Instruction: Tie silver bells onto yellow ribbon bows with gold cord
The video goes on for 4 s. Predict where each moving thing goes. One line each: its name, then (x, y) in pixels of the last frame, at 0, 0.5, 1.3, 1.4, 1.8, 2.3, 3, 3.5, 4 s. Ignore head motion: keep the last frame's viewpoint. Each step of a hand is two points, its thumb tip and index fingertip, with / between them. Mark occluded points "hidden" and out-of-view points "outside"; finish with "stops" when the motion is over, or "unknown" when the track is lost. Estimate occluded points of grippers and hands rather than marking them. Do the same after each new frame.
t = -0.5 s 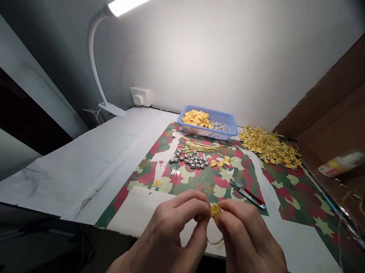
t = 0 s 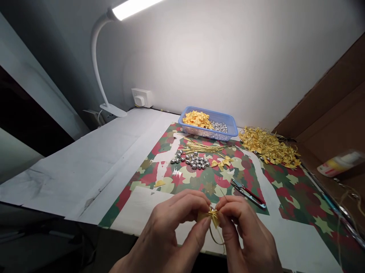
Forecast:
left hand: (201, 218)/(215, 219) (197, 222)/(215, 214) (198, 217)/(217, 221) (201, 216)/(214, 225) (208, 217)/(202, 232) (202, 217)/(210, 226) (192, 230)/(208, 220) (197, 222)/(210, 226) (197, 220)/(203, 226)
right hand: (226, 214)/(221, 223) (225, 215)/(218, 220) (225, 215)/(216, 217) (224, 215)/(217, 219) (225, 217)/(219, 224) (218, 220)/(210, 219) (218, 217)/(212, 219) stops

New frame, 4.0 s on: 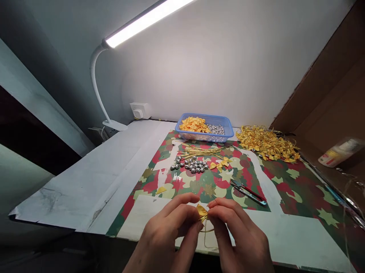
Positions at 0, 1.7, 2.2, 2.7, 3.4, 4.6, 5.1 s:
left hand: (195, 221)/(201, 226) (199, 212)/(194, 214) (200, 210)/(196, 209) (200, 212)/(196, 210) (202, 211)/(199, 210) (202, 217)/(198, 216) (199, 217)/(195, 214)

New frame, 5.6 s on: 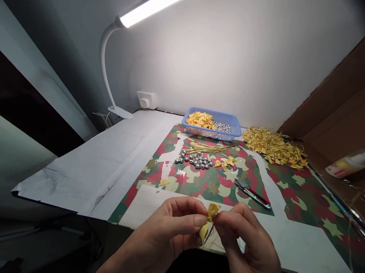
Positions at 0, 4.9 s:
left hand: (210, 217)/(205, 214) (214, 213)/(213, 217)
right hand: (218, 221)/(211, 228) (219, 214)/(210, 217)

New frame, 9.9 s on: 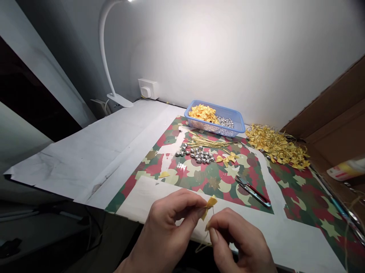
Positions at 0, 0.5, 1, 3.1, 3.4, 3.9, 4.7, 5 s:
left hand: (203, 209)/(211, 215) (210, 209)/(208, 201) (212, 216)/(214, 217) (210, 217)/(214, 210) (207, 212)/(211, 208) (208, 211)/(213, 209) (207, 213)/(212, 210) (202, 208)/(209, 207)
right hand: (215, 226)/(210, 239) (226, 217)/(222, 230) (231, 221)/(223, 219) unknown

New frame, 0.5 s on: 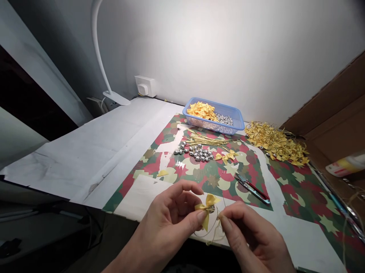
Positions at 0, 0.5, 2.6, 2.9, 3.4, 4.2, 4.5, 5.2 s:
yellow ribbon bow with silver bell and gold cord: (208, 208) (210, 212) (209, 209) (207, 207) (208, 208) (207, 207) (204, 202) (202, 196)
left hand: (208, 207)/(207, 199) (211, 214)/(213, 216) (209, 215)/(213, 208) (206, 210)/(209, 206) (207, 210)/(212, 207) (205, 211)/(211, 209) (201, 207)/(208, 205) (197, 201)/(205, 201)
right hand: (224, 215)/(221, 228) (230, 219)/(221, 217) unknown

